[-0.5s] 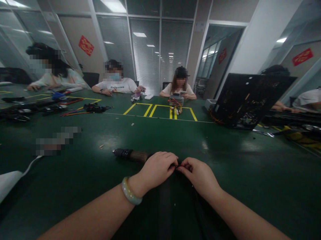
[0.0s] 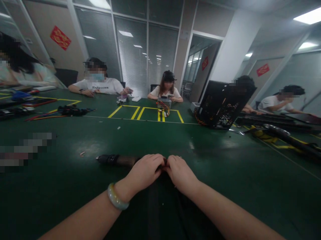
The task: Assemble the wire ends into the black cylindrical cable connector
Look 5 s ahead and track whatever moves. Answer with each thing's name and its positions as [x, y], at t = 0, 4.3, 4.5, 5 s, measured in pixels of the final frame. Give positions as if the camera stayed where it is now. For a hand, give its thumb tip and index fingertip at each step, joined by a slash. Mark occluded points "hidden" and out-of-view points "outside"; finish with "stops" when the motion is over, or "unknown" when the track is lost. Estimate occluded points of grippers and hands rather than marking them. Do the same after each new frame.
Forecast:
black cylindrical connector: [131, 161] [195, 163] [144, 164] [131, 160]
black cable with wire ends: [181, 202] hidden hidden [173, 180]
left hand: [161, 168]/[163, 168] [166, 169]/[171, 160] [165, 163]/[168, 153] [163, 163]/[162, 158]
right hand: [166, 167]/[167, 167] [205, 181]/[202, 162] [171, 181]/[162, 167] [172, 166]/[172, 160]

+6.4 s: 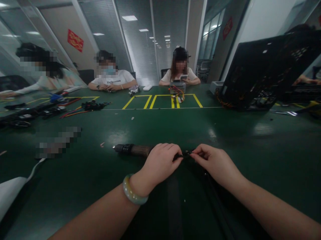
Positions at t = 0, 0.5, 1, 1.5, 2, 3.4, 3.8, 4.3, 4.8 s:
black cable with wire ends: [213, 193] [214, 201] [214, 202] [206, 186] [207, 186] stops
right hand: [193, 154]/[193, 157] [193, 159]/[190, 160] [191, 161]/[190, 162] stops

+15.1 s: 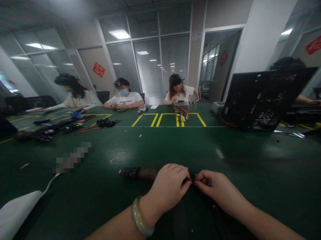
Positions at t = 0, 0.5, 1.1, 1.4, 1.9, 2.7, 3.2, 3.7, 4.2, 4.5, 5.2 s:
black cable with wire ends: [215, 213] [215, 213] [216, 213] [215, 213] [216, 213] [216, 212] [215, 212] [215, 209] stops

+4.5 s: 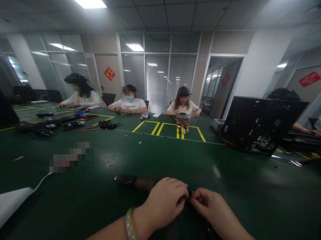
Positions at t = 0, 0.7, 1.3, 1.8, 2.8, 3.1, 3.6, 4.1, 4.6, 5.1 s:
black cylindrical connector: [152, 185] [152, 186] [150, 189] [150, 189] [150, 191] [149, 189] stops
black cable with wire ends: [210, 231] [209, 233] outside outside outside outside outside outside outside outside
left hand: [184, 201]/[188, 199] [184, 200]/[187, 200] [183, 202]/[187, 199] [183, 204]/[188, 197] [184, 204]/[188, 200] [184, 202]/[187, 200] [185, 198]/[187, 197] [186, 199]/[187, 197] [186, 198]/[187, 198] [185, 196]/[185, 193]
right hand: [191, 200]/[191, 203] [192, 201]/[191, 204] [192, 202]/[191, 204] [195, 207]/[194, 206] [193, 206]/[192, 204] [189, 204]/[191, 205] [191, 197]/[189, 198] [191, 195]/[190, 200] [190, 200]/[189, 201] [190, 195]/[189, 197]

